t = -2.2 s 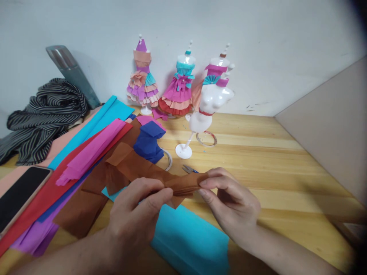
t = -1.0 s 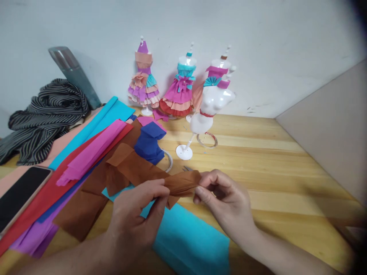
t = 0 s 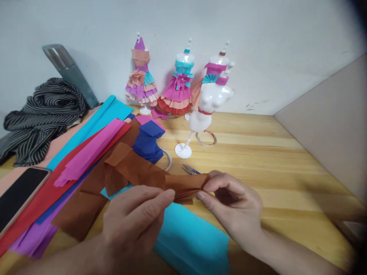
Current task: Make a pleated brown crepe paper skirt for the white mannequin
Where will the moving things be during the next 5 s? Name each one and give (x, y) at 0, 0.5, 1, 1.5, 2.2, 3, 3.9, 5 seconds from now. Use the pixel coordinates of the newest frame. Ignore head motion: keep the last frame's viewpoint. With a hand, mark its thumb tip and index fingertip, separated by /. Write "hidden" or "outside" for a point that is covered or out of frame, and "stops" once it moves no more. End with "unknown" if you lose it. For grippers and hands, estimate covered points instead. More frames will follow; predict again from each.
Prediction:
left hand: (162, 198)/(174, 195) (160, 197)/(175, 194) (158, 192)/(173, 187) (159, 191)/(166, 191) (158, 197)/(167, 203) (160, 203)/(167, 176) (169, 196)/(168, 202) (162, 193)/(171, 195)
right hand: (198, 188)/(206, 198) (199, 188)/(198, 188) (200, 187)/(197, 191) (199, 188)/(198, 192) (198, 187)/(202, 194) (197, 191)/(200, 198) (195, 192)/(199, 200) (195, 190)/(197, 191)

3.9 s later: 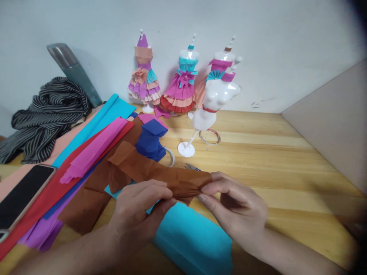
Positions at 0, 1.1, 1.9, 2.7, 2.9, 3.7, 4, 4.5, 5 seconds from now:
long brown crepe paper strip: (174, 179) (175, 178) (173, 176) (173, 175) (176, 171) hidden (168, 157) (180, 164) (176, 164)
left hand: (173, 194)/(172, 201) (165, 191)/(175, 193) (171, 189)/(171, 192) (172, 189)/(168, 199) (172, 181)/(167, 191) unknown
right hand: (199, 191)/(203, 199) (199, 189)/(202, 190) (200, 184)/(202, 190) (199, 182)/(202, 188) (198, 174)/(200, 180) unknown

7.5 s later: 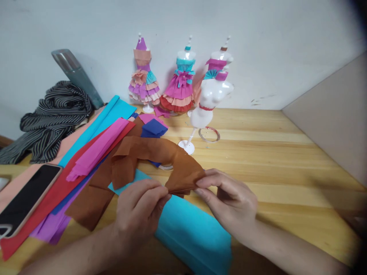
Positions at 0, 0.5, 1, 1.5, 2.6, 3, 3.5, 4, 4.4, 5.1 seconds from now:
left hand: (166, 191)/(168, 194) (167, 192)/(171, 199) (165, 190)/(170, 196) (166, 193)/(172, 190) (165, 188)/(168, 194) (165, 192)/(168, 194) (162, 194)/(169, 193) (165, 187)/(167, 192) (165, 190)/(172, 187) (156, 194)/(166, 184)
right hand: (195, 186)/(197, 189) (194, 184)/(199, 189) (194, 186)/(199, 191) (196, 183)/(196, 182) (195, 184)/(192, 184) (192, 186)/(193, 180) (192, 186)/(195, 186) (193, 186)/(196, 189) (194, 185)/(192, 182) (196, 181)/(190, 179)

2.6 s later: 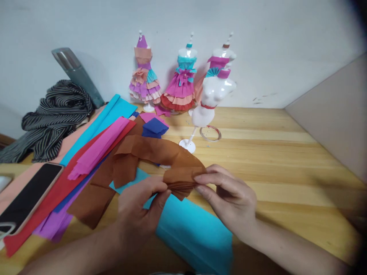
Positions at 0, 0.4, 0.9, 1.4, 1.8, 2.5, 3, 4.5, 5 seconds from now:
left hand: (166, 187)/(169, 193) (167, 191)/(169, 193) (163, 193)/(170, 191) (166, 186)/(168, 190) (167, 189)/(173, 186) (157, 193)/(167, 183) (154, 195)/(167, 187) (166, 217)/(168, 225) (158, 198)/(169, 194)
right hand: (196, 183)/(193, 182) (194, 184)/(195, 179) (193, 185)/(196, 185) (195, 185)/(198, 188) (196, 184)/(193, 181) (197, 179)/(191, 178) (197, 181)/(192, 181) (195, 187)/(199, 192) (197, 186)/(202, 192)

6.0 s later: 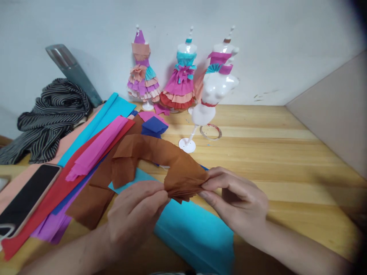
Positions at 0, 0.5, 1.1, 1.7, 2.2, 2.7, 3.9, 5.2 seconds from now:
left hand: (161, 198)/(166, 198) (161, 193)/(167, 193) (164, 195)/(168, 197) (159, 193)/(172, 187) (157, 189)/(165, 187) (165, 186)/(165, 190) unknown
right hand: (199, 187)/(203, 193) (198, 187)/(204, 195) (196, 188)/(205, 194) (196, 185)/(195, 183) (196, 182)/(193, 182) (194, 183)/(199, 186) (197, 186)/(200, 192) (196, 189)/(203, 195)

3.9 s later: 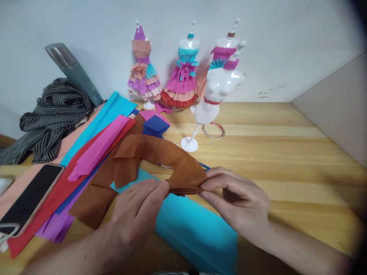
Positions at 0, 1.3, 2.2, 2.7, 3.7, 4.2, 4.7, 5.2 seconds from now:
right hand: (200, 187)/(203, 193) (199, 190)/(206, 196) (204, 192)/(208, 199) (198, 192)/(204, 198) (199, 187)/(197, 181) (198, 185)/(199, 187) (198, 181)/(203, 188) (197, 184)/(203, 191)

